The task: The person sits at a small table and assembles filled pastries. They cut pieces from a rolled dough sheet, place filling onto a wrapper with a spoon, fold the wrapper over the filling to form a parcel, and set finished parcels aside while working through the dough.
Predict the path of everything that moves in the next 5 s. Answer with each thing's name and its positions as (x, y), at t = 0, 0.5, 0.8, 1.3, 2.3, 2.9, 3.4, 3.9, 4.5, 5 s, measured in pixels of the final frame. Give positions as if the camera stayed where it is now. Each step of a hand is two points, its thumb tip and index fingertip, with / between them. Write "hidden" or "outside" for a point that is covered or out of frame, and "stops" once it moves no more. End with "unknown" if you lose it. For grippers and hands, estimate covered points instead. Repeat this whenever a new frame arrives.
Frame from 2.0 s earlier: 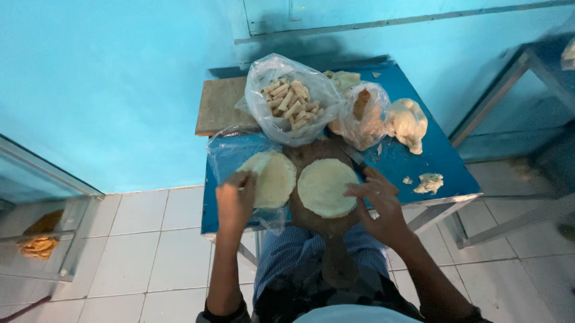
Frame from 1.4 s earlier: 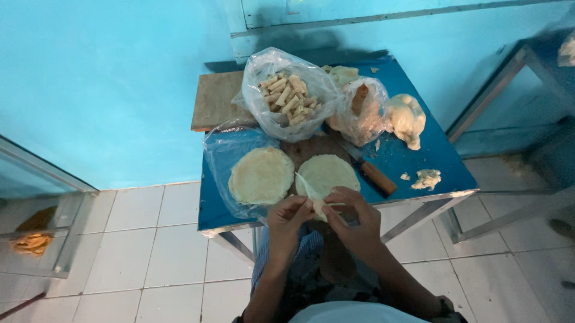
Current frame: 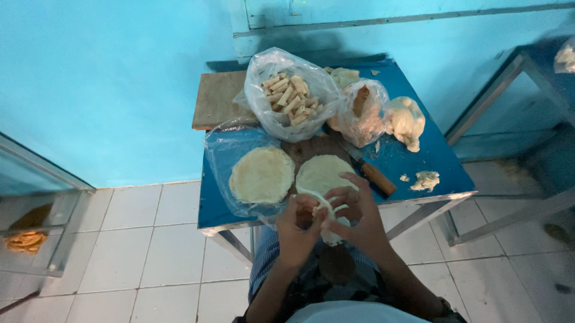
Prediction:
thin round pastry wrapper: (329, 218) (329, 208) (334, 199) (329, 198) (379, 172) (345, 210) (327, 186) (327, 186) (327, 186) hidden
thin round pastry wrapper: (323, 215) (308, 211) (297, 207) (297, 200) (265, 184) (250, 195) (264, 191) (274, 195) (323, 167) (321, 191)
left hand: (322, 213)/(314, 207) (286, 208)/(287, 200) (269, 205)/(267, 199) (280, 199)/(279, 189) (241, 173)/(241, 174) (318, 199)/(312, 194) (268, 171)/(261, 161) (279, 186)/(274, 179) (307, 184)/(303, 184) (276, 208)/(261, 175)
right hand: (329, 224)/(342, 181) (354, 194)/(367, 166) (364, 185)/(379, 159) (348, 182)/(354, 155) (401, 150)/(415, 135) (359, 189)/(355, 162) (336, 157)/(345, 134) (303, 200)/(297, 162) (350, 186)/(343, 178) (291, 200)/(271, 178)

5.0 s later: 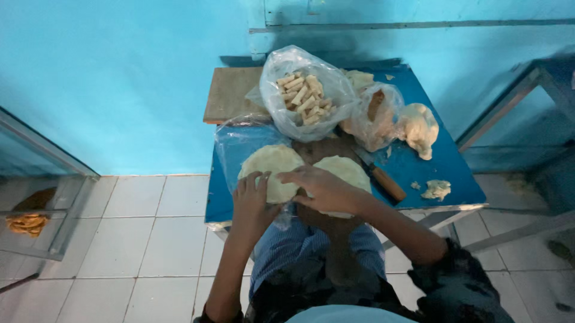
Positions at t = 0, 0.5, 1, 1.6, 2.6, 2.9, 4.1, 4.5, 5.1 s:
thin stack of yellowish round wrappers: (271, 171) (260, 168) (272, 158) (339, 165) (339, 188) (339, 189) (235, 156) (244, 167) (247, 165)
stack of pale round wrappers: (341, 186) (341, 186) (341, 186) (341, 186) (338, 192) (339, 192) (235, 161) (245, 170) (247, 168)
left hand: (280, 207)/(268, 173) (277, 215)/(253, 174) (271, 150)/(262, 144) (315, 145)/(307, 147) (273, 177)/(266, 160) (283, 182)/(285, 158) (203, 172)/(202, 156) (225, 168)/(211, 156) (251, 180)/(232, 160)
right hand: (296, 200)/(278, 177) (283, 181)/(270, 156) (281, 175)/(271, 126) (346, 141)/(347, 93) (333, 187)/(332, 141) (333, 183)/(325, 136) (247, 136)/(234, 94) (263, 148)/(258, 118) (281, 178)/(275, 145)

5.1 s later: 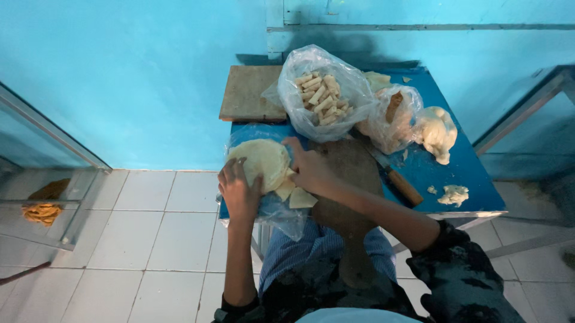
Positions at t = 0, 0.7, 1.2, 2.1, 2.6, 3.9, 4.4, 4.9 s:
bunch of wedge-shaped wrapper pieces: (286, 188) (331, 196) (332, 200) (325, 204) (330, 207) (304, 203) (324, 203) (328, 208)
left hand: (262, 179)/(244, 158) (307, 190)/(316, 180) (322, 203)/(323, 203) (320, 209)/(318, 203) (334, 218)/(323, 211) (298, 204)/(301, 199) (322, 210)/(320, 207) (327, 213)/(321, 208)
right hand: (292, 178)/(288, 144) (332, 176)/(326, 143) (332, 220)/(345, 190) (337, 211)/(338, 190) (341, 214)/(351, 185) (336, 187)/(335, 165) (331, 218)/(342, 194) (336, 222)/(342, 190)

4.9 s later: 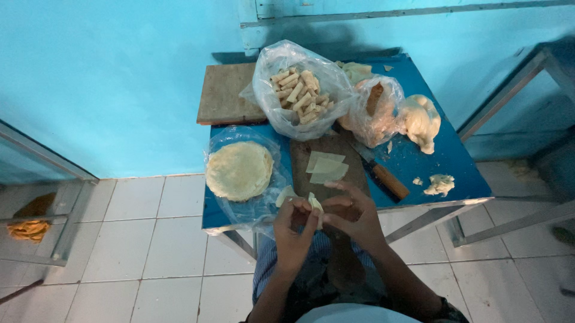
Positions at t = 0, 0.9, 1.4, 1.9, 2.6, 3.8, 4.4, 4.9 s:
bunch of wedge-shaped wrapper pieces: (315, 207) (320, 210) (291, 207) (289, 205) (317, 208) (339, 203) stops
wedge-shaped wrapper piece: hidden hidden (353, 175) (327, 183) (333, 180) stops
wedge-shaped wrapper piece: (285, 196) (285, 196) (285, 196) (285, 196) (285, 196) (285, 196) (292, 202) (339, 208)
left hand: (316, 211)/(310, 207) (318, 211)/(318, 209) (284, 203)/(286, 204) (280, 205)/(283, 203) (321, 215)/(313, 209) (331, 210)/(326, 203) (283, 200)/(280, 193) (328, 215)/(318, 206)
right hand: (327, 220)/(330, 186) (326, 217)/(330, 183) (366, 171)/(378, 152) (331, 191)/(325, 177) (330, 216)/(335, 191) (348, 200)/(355, 172) (350, 201)/(355, 182) (342, 210)/(347, 178)

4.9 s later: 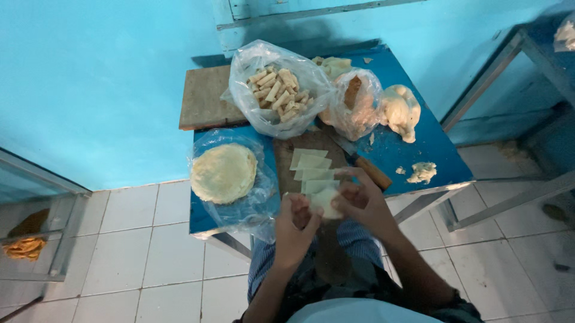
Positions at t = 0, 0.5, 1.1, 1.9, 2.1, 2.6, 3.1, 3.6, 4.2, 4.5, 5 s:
wedge-shaped wrapper piece: (325, 204) (327, 216) stops
left hand: (318, 211)/(308, 203) (312, 217)/(312, 208) (317, 233)/(320, 222) stops
right hand: (331, 204)/(334, 173) (333, 214)/(330, 183) (429, 186)/(415, 168) (425, 176)/(415, 168) (426, 188)/(414, 179) (433, 178)/(427, 171) (423, 180)/(415, 170) (341, 219)/(322, 210) (343, 220)/(323, 212) (342, 212)/(320, 201) (337, 212)/(320, 202)

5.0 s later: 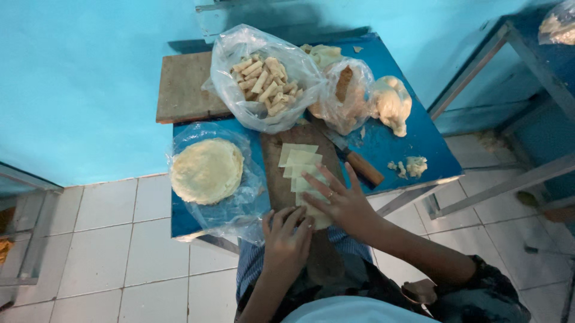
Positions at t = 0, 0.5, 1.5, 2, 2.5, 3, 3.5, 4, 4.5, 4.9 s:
left hand: (309, 229)/(309, 220) (306, 230)/(305, 220) (306, 230)/(303, 216) (305, 230)/(301, 217) (306, 227)/(300, 213) (305, 209)/(302, 193) (308, 209)/(304, 194) (308, 207)/(301, 194) (306, 195)/(300, 182) (305, 195)/(301, 183)
right hand: (326, 206)/(308, 196) (428, 182)/(407, 163) (430, 182)/(413, 163) (432, 194)/(414, 179) (427, 190)/(410, 184) (324, 194)/(307, 182) (328, 182)/(313, 171) (327, 176)/(309, 170) (325, 169)/(308, 158) (327, 165)/(314, 153)

